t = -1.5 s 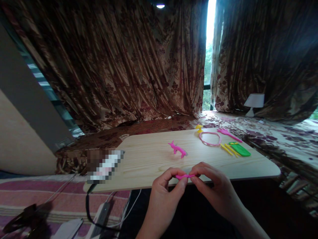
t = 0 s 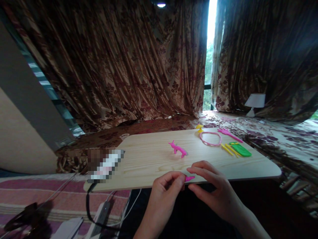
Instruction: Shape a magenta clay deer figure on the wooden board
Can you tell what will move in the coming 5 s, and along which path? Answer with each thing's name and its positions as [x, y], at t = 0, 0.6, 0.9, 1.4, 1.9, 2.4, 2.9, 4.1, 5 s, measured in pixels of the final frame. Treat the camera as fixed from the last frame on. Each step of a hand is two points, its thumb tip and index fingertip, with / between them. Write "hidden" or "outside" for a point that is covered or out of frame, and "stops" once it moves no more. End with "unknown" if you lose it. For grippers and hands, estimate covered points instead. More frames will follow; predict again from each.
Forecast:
left hand: [184, 176]/[188, 184] [188, 180]/[191, 180] [182, 175]/[188, 185] [182, 175]/[185, 189] [186, 176]/[188, 186] [184, 176]/[188, 185] [182, 175]/[185, 188] [186, 177]/[189, 191] [184, 175]/[188, 185]
right hand: [193, 186]/[187, 173] [193, 183]/[186, 180] [196, 180]/[190, 175] [194, 181]/[189, 177] [193, 182]/[188, 180] [194, 182]/[187, 171] [195, 185]/[188, 173] [192, 184]/[186, 183] [192, 182]/[186, 177]

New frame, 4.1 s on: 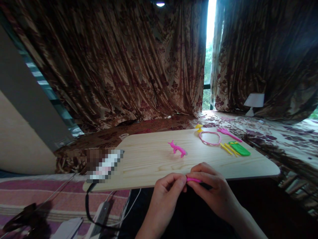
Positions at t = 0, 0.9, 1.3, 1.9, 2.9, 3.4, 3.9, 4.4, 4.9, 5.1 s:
left hand: [185, 177]/[188, 191] [183, 175]/[187, 185] [185, 175]/[188, 182] [183, 175]/[185, 181] [182, 176]/[183, 177] [183, 176]/[184, 175] [184, 178]/[184, 171] [185, 177]/[186, 174] [182, 179]/[187, 172] [185, 180]/[190, 169]
right hand: [191, 183]/[185, 183] [191, 182]/[185, 177] [190, 181]/[184, 177] [197, 180]/[192, 179] [200, 175]/[195, 177] [200, 175]/[195, 179] [196, 180]/[192, 166] [192, 180]/[187, 174] stops

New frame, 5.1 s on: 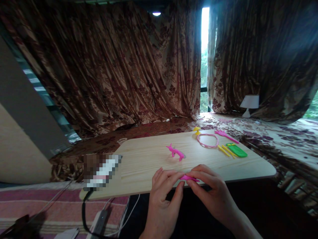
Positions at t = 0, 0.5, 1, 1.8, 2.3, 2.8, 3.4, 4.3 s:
tapered magenta clay piece: [189, 178] [192, 182] [194, 186] [204, 185] [199, 180] [199, 178] [193, 187] [194, 194]
left hand: [182, 184]/[187, 173] [184, 188]/[190, 179] [186, 192]/[192, 184] [181, 188]/[187, 178] [186, 193]/[187, 166] [190, 198]/[189, 168] [178, 183]/[187, 179] [183, 187]/[192, 194]
right hand: [190, 182]/[184, 178] [192, 186]/[189, 187] [196, 190]/[188, 186] [203, 187]/[196, 183] [197, 183]/[189, 178] [197, 181]/[189, 175] [192, 190]/[181, 184] [190, 196]/[183, 188]

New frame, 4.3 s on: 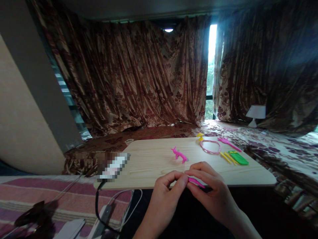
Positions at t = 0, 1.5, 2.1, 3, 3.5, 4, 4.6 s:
tapered magenta clay piece: [194, 181] [189, 174] [190, 175] [193, 177] [192, 177] stops
left hand: [186, 176]/[193, 182] [184, 175]/[187, 175] [186, 178]/[186, 169] [188, 181]/[192, 174] [187, 180]/[192, 175] [187, 178]/[192, 174] [185, 175]/[188, 184]
right hand: [191, 183]/[186, 176] [197, 179]/[192, 171] [195, 179]/[188, 173] [196, 181]/[192, 178] [196, 181]/[190, 177] [194, 181]/[189, 178] [198, 179]/[194, 176]

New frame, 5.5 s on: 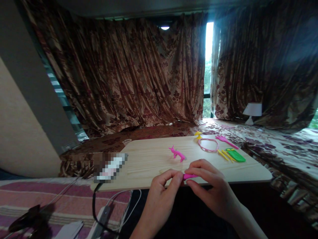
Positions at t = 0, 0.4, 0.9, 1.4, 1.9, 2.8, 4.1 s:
left hand: [182, 174]/[185, 187] [177, 172]/[184, 185] [182, 175]/[187, 187] [183, 177]/[188, 197] [179, 174]/[185, 191] [181, 175]/[186, 177] [181, 176]/[183, 175]
right hand: [193, 181]/[187, 174] [189, 180]/[182, 176] [189, 182]/[182, 174] [188, 184]/[183, 181] [189, 181]/[184, 178] [186, 181]/[183, 177] [191, 177]/[187, 173]

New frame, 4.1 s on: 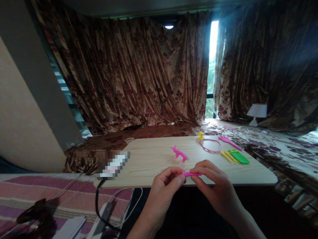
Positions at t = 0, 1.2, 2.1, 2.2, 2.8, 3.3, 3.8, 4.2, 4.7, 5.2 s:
tapered magenta clay piece: [190, 174] [189, 174] [194, 174] [194, 174] [191, 178] [190, 175] [196, 170] stops
left hand: [185, 176]/[186, 175] [183, 174]/[185, 174] [185, 176]/[188, 167] [186, 178]/[190, 167] [189, 182]/[193, 175] [188, 179]/[191, 174] [190, 179]/[190, 161] [189, 180]/[192, 163] [191, 183]/[187, 162] [196, 186]/[190, 164]
right hand: [195, 177]/[190, 173] [198, 176]/[194, 176] [194, 178]/[189, 174] [194, 177]/[189, 175] [195, 180]/[189, 185] [193, 179]/[188, 180] [197, 175]/[192, 170] [196, 176]/[189, 169] stops

